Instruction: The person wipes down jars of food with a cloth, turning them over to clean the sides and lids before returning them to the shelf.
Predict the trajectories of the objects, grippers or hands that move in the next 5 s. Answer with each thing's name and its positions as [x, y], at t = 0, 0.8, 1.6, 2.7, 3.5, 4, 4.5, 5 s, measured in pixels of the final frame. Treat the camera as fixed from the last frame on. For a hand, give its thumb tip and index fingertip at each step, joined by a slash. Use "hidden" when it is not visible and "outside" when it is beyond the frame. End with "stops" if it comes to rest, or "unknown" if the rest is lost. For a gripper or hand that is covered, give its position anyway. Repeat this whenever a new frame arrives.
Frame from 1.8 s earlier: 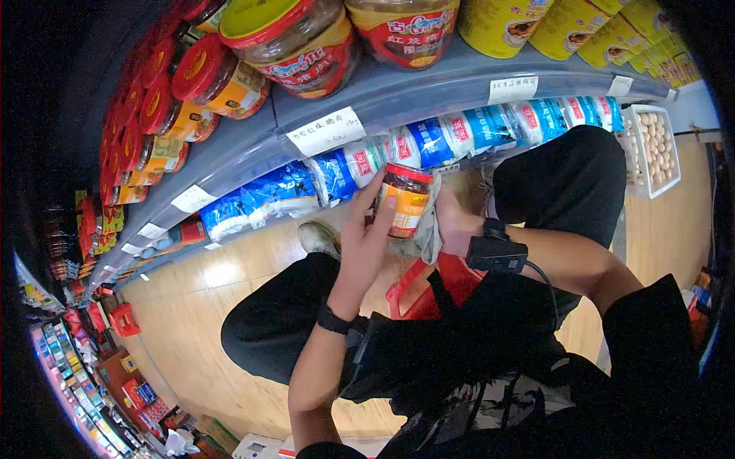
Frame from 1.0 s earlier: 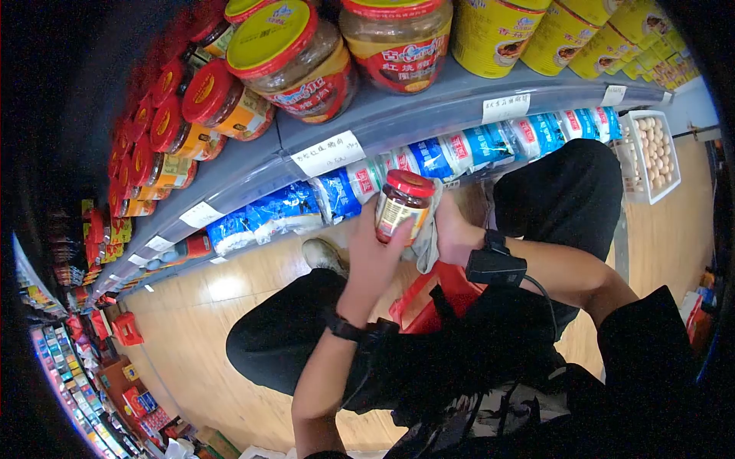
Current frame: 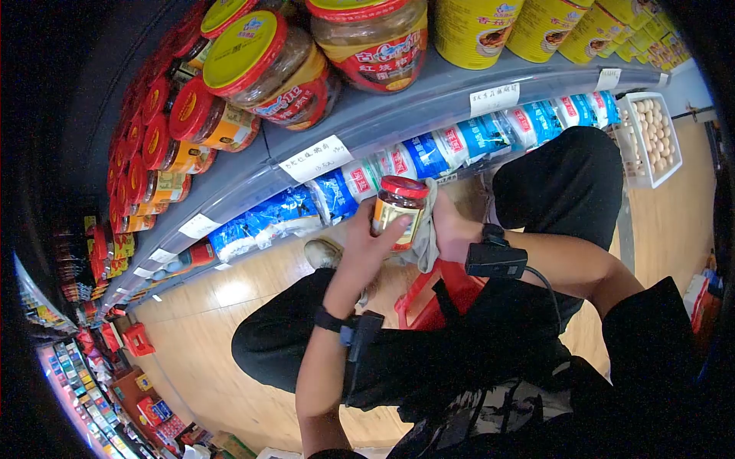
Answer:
red-lidded sauce jar with orange label: [399, 211] [401, 211] [378, 234] [348, 247] [351, 245] [350, 243] [344, 242] [346, 239]
gray cleaning cloth: [425, 235] [429, 238] [421, 249] [405, 287] [408, 289] [405, 278] stops
left hand: [406, 217]/[391, 200] [410, 221]/[383, 206] [366, 216]/[357, 203] [366, 254]/[324, 220] [366, 251]/[325, 218] [351, 242]/[323, 218] [305, 227]/[331, 219] [307, 221]/[333, 215]
right hand: [418, 180]/[385, 194] [417, 184]/[386, 197] [394, 195]/[367, 215] [375, 268]/[381, 266] [380, 270]/[378, 266] [375, 260]/[386, 257] [381, 272]/[380, 262] [383, 269]/[380, 242]

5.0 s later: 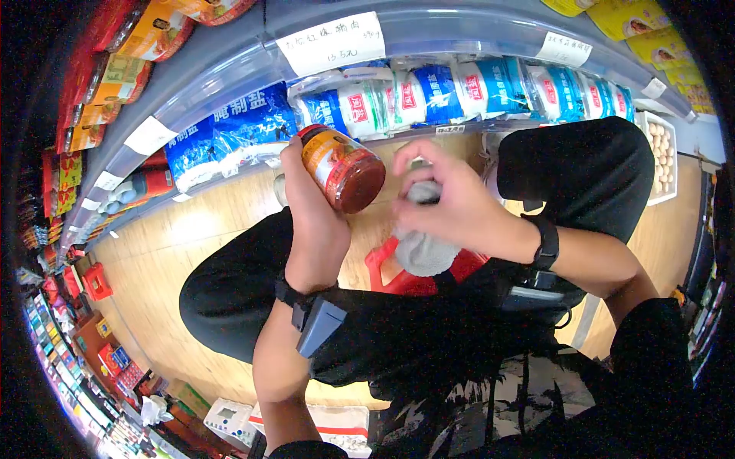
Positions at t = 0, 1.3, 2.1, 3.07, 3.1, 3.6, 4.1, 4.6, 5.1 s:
red-lidded sauce jar with orange label: [341, 169] [384, 174] [305, 186] hidden hidden hidden hidden outside outside
gray cleaning cloth: [426, 233] [472, 205] [467, 192] [482, 225] [483, 223] [494, 214] [487, 205] [448, 162] [411, 217]
left hand: [293, 136]/[329, 135] [396, 200]/[390, 135] [371, 200]/[281, 125] unknown
right hand: [392, 215]/[393, 178] [436, 188]/[433, 176] [428, 144]/[437, 142] [447, 162]/[451, 152] [450, 159]/[453, 149] [469, 139]/[461, 141] [460, 137]/[465, 136] [423, 80]/[425, 99] [396, 71]/[341, 92]

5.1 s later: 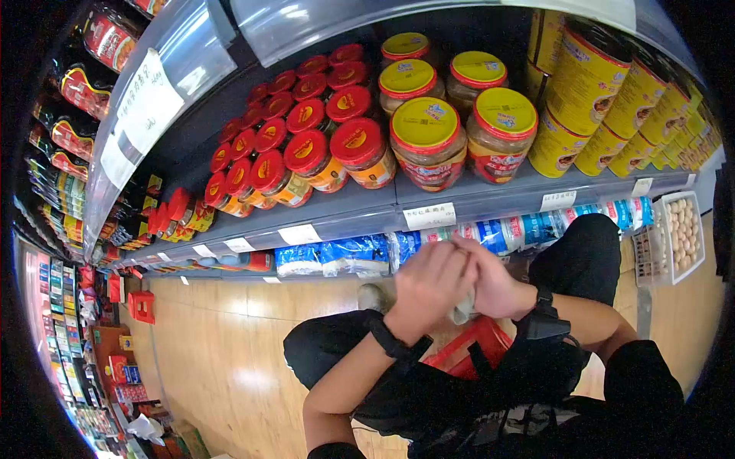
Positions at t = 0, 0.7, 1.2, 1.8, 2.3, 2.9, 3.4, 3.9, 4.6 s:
red-lidded sauce jar with orange label: [315, 161] [315, 161] [315, 161] [317, 159] [280, 198] [420, 279] [418, 294] [426, 295] [423, 282]
gray cleaning cloth: [462, 305] [470, 249] [467, 250] [463, 248] [461, 255] [446, 312] [443, 304] [445, 347] [452, 323]
left hand: [469, 260]/[460, 255] [425, 199]/[418, 182] [295, 134]/[282, 112] [326, 165]/[299, 131] [224, 182]/[260, 150] [404, 253]/[419, 250] [415, 267]/[415, 260] [414, 263]/[423, 256] [390, 250]/[426, 247]
right hand: [460, 237]/[434, 244] [467, 244]/[453, 221] [467, 244]/[452, 229] [463, 241]/[450, 226] [461, 262]/[451, 237] [452, 322]/[434, 309] [447, 321]/[436, 297] [453, 340]/[437, 341] [462, 323]/[449, 310]

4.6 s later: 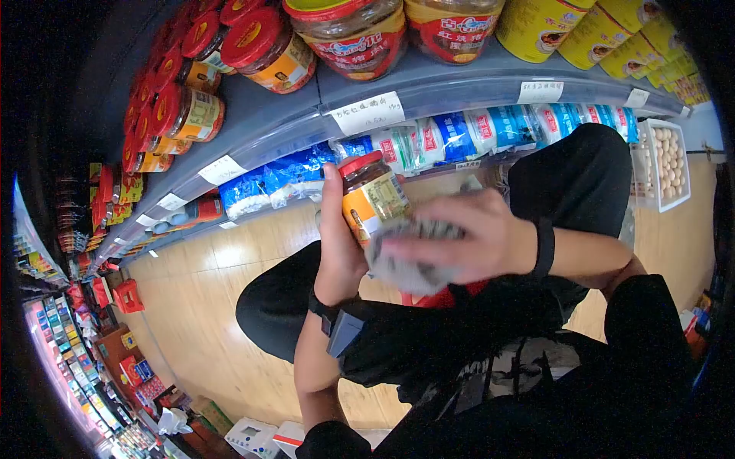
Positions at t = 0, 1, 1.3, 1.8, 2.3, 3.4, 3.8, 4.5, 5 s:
red-lidded sauce jar with orange label: [374, 201] [379, 195] [390, 202] [395, 203] [391, 207] [382, 201] [387, 204] [382, 198] [374, 191]
gray cleaning cloth: [413, 255] [409, 222] [420, 208] [429, 198] [422, 242] [433, 182] [430, 210] [424, 221] [430, 180]
left hand: [318, 166]/[369, 156] [358, 163]/[386, 166] [394, 170]/[390, 166] [372, 167]/[392, 167] [365, 169]/[385, 160] [351, 164]/[388, 159] [352, 167]/[390, 164] [339, 166]/[386, 162] [340, 167]/[374, 159]
right hand: [428, 253]/[406, 239] [420, 239]/[390, 216] [421, 218]/[403, 192] [430, 214]/[414, 184] [423, 247]/[405, 223] [423, 204]/[423, 173] [425, 229]/[414, 194] [424, 230]/[414, 194] [416, 197]/[418, 168]

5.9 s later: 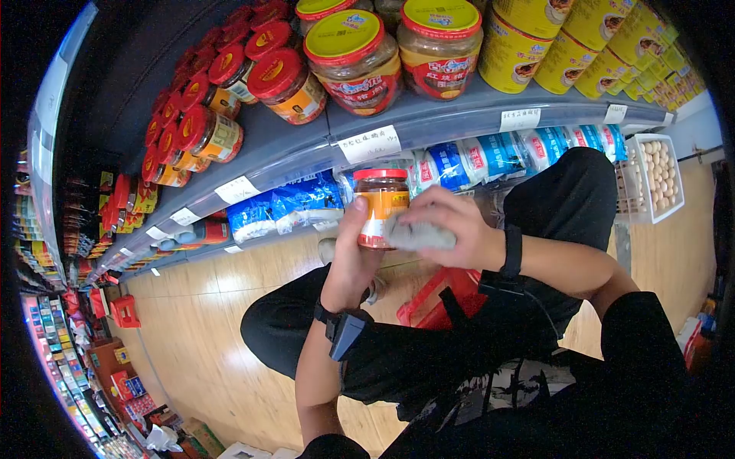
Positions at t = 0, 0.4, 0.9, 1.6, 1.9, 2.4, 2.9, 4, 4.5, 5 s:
red-lidded sauce jar with orange label: [381, 208] [380, 208] [387, 218] [370, 202] [367, 201] [375, 205] [400, 209] [248, 123] [249, 114] [245, 112]
gray cleaning cloth: [420, 234] [429, 202] [430, 198] [422, 243] [429, 221] [419, 229] [415, 226] [423, 188] [419, 192] [410, 197]
left hand: [353, 195]/[384, 186] [356, 192]/[384, 184] [366, 193]/[390, 193] [351, 187]/[366, 177] [348, 187]/[365, 176] [380, 200]/[374, 183] [416, 233]/[394, 187] [263, 117]/[214, 95] [260, 125]/[220, 88] [221, 64]/[192, 55]
right hand: [417, 247]/[403, 221] [418, 210]/[420, 187] [419, 208]/[420, 188] [405, 242]/[399, 229] [418, 211]/[409, 200] [411, 246]/[406, 221] [419, 237]/[411, 216] [416, 193]/[418, 179] [410, 196]/[410, 181] [404, 203]/[401, 185]

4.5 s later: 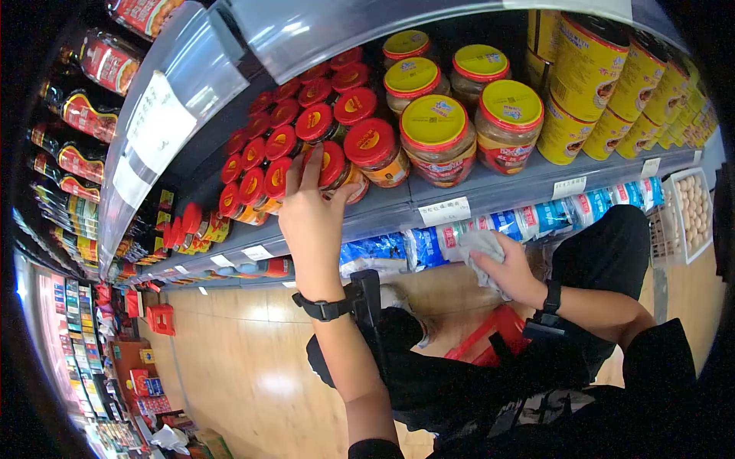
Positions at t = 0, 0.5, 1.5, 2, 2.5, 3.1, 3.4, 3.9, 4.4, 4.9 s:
red-lidded sauce jar with orange label: [283, 146] [284, 139] [234, 191] [450, 287] [460, 299] [459, 300] [447, 297] [448, 298] [457, 294] [453, 290]
gray cleaning cloth: [482, 252] [476, 259] [502, 259] [491, 293] [492, 299] [497, 279] [490, 336] [495, 324] [500, 286] [496, 285]
left hand: [353, 188]/[317, 149] [319, 129]/[286, 112] [191, 187]/[224, 163] [427, 265]/[460, 261] [451, 276]/[453, 264] [444, 278]/[447, 265] [469, 307]/[421, 273] [482, 320]/[423, 278] [454, 284]/[429, 259] [439, 279]/[430, 258]
right hand: [474, 256]/[475, 243] [471, 264]/[469, 248] [498, 264]/[493, 248] [486, 298]/[475, 283] [485, 312]/[474, 309] [490, 299]/[482, 278] [487, 340]/[474, 335] [488, 338]/[477, 326] [489, 286]/[483, 267] [486, 279]/[476, 262]

